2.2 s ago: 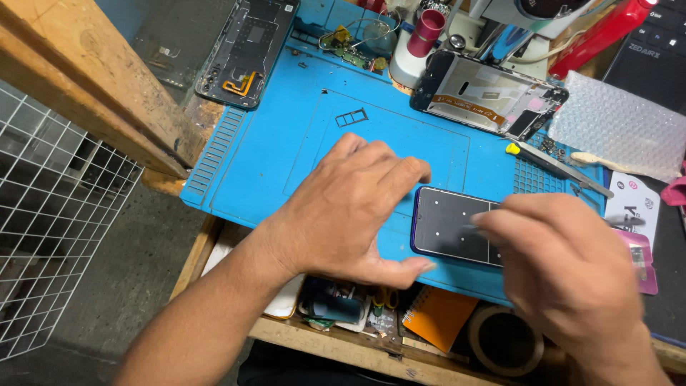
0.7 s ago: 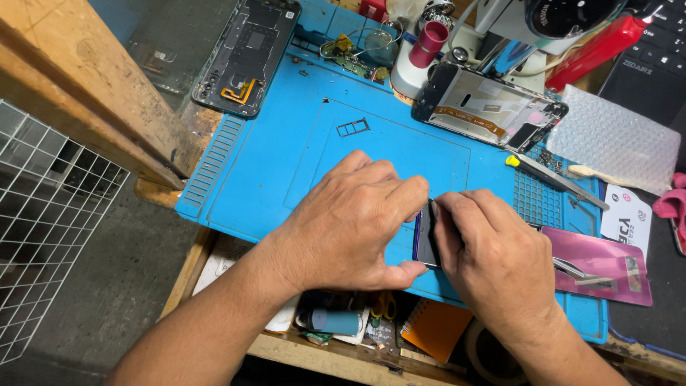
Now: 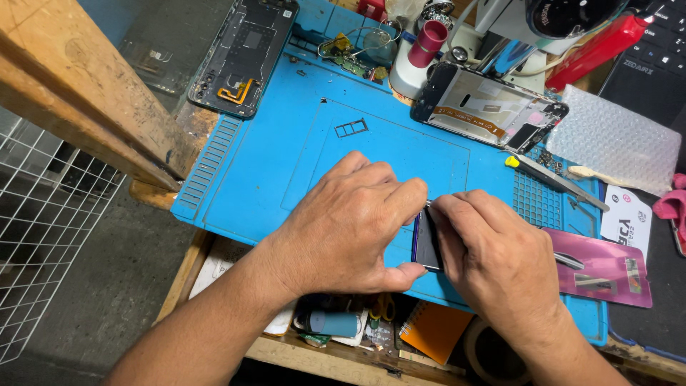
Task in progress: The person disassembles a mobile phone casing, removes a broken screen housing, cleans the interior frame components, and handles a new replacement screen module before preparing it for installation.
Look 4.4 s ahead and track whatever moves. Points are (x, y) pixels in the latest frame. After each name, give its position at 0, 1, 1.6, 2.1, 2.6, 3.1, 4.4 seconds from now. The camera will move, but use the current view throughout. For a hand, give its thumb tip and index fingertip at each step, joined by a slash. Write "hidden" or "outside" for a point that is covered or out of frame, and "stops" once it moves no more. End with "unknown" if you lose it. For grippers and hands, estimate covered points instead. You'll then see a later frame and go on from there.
purple-edged phone frame: (429, 238) (430, 239) (450, 251) (432, 238) (430, 238) stops
silver utility knife: (566, 261) (569, 258) (455, 231) (572, 267) (569, 265) (567, 270) (563, 268)
left hand: (418, 270)/(410, 209) (418, 272)/(407, 213) (443, 245)/(436, 236) (423, 271)/(413, 204) (417, 274)/(405, 211) (418, 273)/(400, 217) (416, 274)/(397, 218)
right hand: (438, 224)/(440, 205) (443, 228)/(440, 208) (464, 236)/(470, 224) (443, 216)/(451, 206) (438, 217)/(446, 208) stops

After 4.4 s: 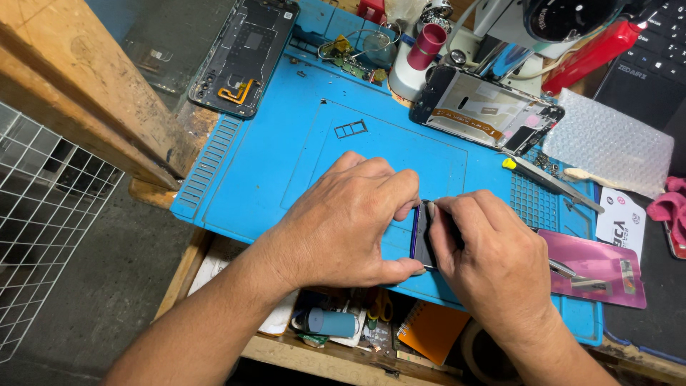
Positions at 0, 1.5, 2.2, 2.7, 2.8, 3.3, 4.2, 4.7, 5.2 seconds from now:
purple-edged phone frame: (426, 236) (463, 242) (437, 238) (436, 239) (436, 239) (468, 240) (468, 240) (440, 236) (439, 235)
silver utility knife: (561, 268) (458, 200) (566, 218) (562, 218) (563, 219) (625, 182) (617, 221) (576, 242) (582, 254)
left hand: (416, 273)/(398, 217) (417, 274)/(404, 210) (413, 273)/(400, 208) (412, 273)/(399, 209) (412, 273)/(398, 210) (420, 201)/(403, 191) (448, 275)/(432, 206) (428, 272)/(420, 200) (426, 272)/(418, 203)
right hand: (434, 217)/(443, 210) (470, 219)/(476, 201) (448, 221)/(447, 203) (446, 218)/(447, 201) (446, 219)/(447, 202) (498, 205)/(490, 183) (471, 215)/(483, 202) (443, 214)/(460, 205) (448, 212)/(464, 206)

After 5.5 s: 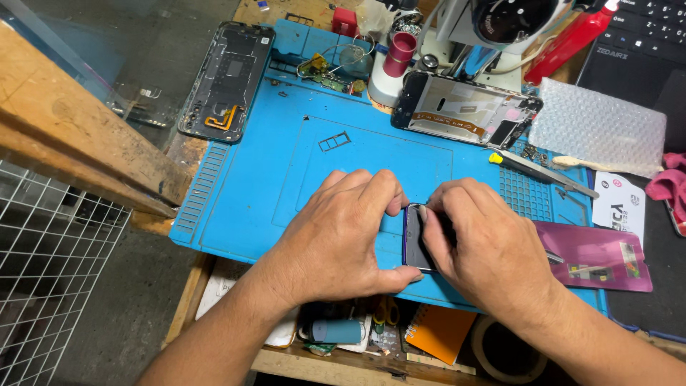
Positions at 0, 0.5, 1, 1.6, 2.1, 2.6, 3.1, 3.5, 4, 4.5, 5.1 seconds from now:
purple-edged phone frame: (419, 238) (416, 240) (416, 239) (416, 239) (416, 240) (415, 240) (415, 241) (461, 244) (472, 247) (472, 247) (454, 231)
silver utility knife: (553, 257) (549, 259) (549, 260) (548, 260) (549, 262) (549, 264) (548, 261) (498, 200) (557, 221) (581, 253) (544, 257)
left hand: (411, 277)/(392, 211) (411, 278)/(391, 214) (410, 279)/(390, 215) (410, 279)/(390, 216) (410, 280)/(390, 215) (410, 279)/(390, 215) (409, 280)/(389, 216) (421, 279)/(401, 206) (399, 200)/(377, 210) (418, 283)/(413, 200) (403, 272)/(408, 200)
right hand: (424, 219)/(438, 210) (421, 218)/(433, 211) (420, 216)/(435, 211) (420, 217)/(436, 212) (421, 217)/(437, 212) (422, 218)/(437, 211) (422, 219)/(436, 211) (502, 215)/(504, 197) (579, 238)/(569, 210) (467, 262)/(463, 238) (430, 260)/(432, 241)

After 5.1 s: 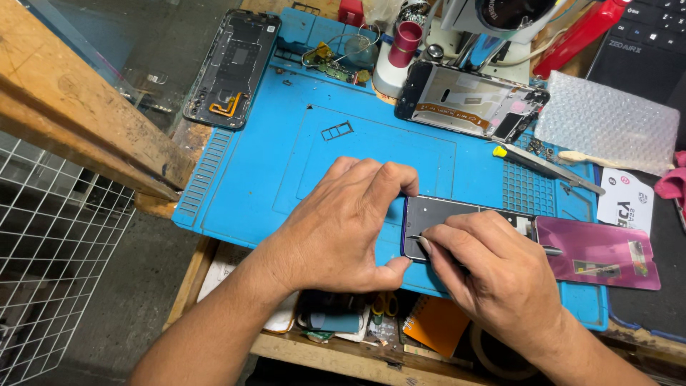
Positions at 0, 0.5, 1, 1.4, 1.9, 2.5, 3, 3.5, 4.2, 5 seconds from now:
purple-edged phone frame: (456, 221) (452, 222) (474, 237) (479, 238) (477, 238) (482, 237) (485, 239) (485, 239) (482, 237) (477, 234)
silver utility knife: (547, 250) (542, 246) (527, 229) (517, 217) (505, 203) (514, 178) (558, 183) stops
metal tweezers: (552, 168) (552, 168) (552, 168) (552, 168) (552, 168) (552, 168) (552, 168) (552, 168) (562, 164) (552, 212)
left hand: (404, 261)/(410, 188) (402, 262)/(408, 190) (408, 268)/(412, 184) (415, 269)/(416, 181) (414, 270)/(414, 186) (413, 267)/(416, 187) (413, 266)/(417, 185) (412, 266)/(415, 186) (414, 265)/(417, 185) (465, 308)/(484, 267)

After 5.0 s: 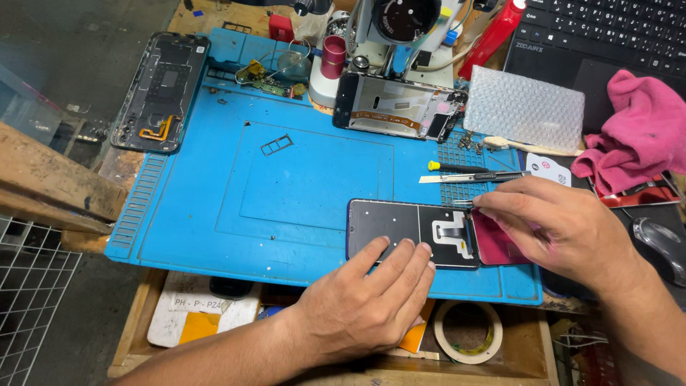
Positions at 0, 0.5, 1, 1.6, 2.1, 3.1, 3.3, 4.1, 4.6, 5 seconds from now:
metal tweezers: (467, 204) (463, 202) (439, 201) (468, 204) (480, 203) (401, 198) (389, 196) (402, 198) (474, 197) (459, 201)
left hand: (410, 303)/(423, 262) (411, 300)/(423, 261) (411, 300)/(423, 260) (412, 299)/(425, 260) (412, 299)/(424, 260) (410, 301)/(421, 262) (409, 302)/(419, 262) (408, 299)/(420, 260) (410, 314)/(424, 292) (410, 352)/(417, 341)
right hand: (496, 223)/(483, 199) (491, 222)/(478, 197) (488, 223)/(455, 196) (505, 229)/(484, 195) (514, 228)/(496, 199) (460, 213)/(427, 190) (445, 213)/(417, 190) (461, 217)/(429, 190) (520, 217)/(493, 190) (502, 220)/(483, 197)

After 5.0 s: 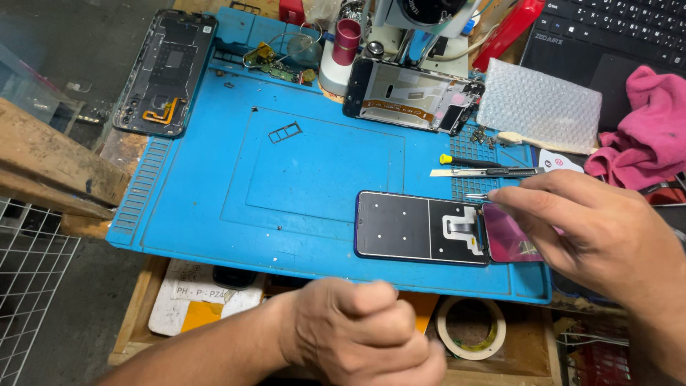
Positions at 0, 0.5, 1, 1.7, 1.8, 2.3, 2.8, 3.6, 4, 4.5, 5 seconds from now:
replacement screen with pink backing film: (514, 236) (514, 236) (514, 236) (542, 235) (542, 237) (609, 258) (650, 260) (562, 238) (441, 253) (381, 264) (385, 245)
purple-edged phone frame: (421, 228) (421, 228) (421, 226) (450, 239) (450, 239) (450, 239) (450, 239) (450, 239) (450, 239) (433, 236) (436, 237)
metal tweezers: (479, 196) (467, 196) (457, 193) (568, 205) (572, 205) (597, 206) (644, 182) (523, 185) (474, 194) (397, 210) hidden
left hand: (418, 349)/(426, 337) (369, 267)/(360, 175) (368, 262)/(361, 173) (423, 284)/(432, 180) (440, 280)/(449, 180) (533, 280)/(533, 193) (552, 272)/(542, 179) (500, 256)/(495, 124) (386, 257)/(317, 85) (352, 284)/(355, 180) (358, 265)/(357, 187)
right hand: (515, 218)/(497, 194) (507, 220)/(484, 193) (504, 213)/(483, 183) (549, 266)/(553, 199) (552, 266)/(557, 196) (579, 269)/(583, 199) (597, 260)/(629, 170) (493, 265)/(501, 181) (436, 260)/(449, 200) (392, 270)/(403, 207) (448, 234)/(455, 187)

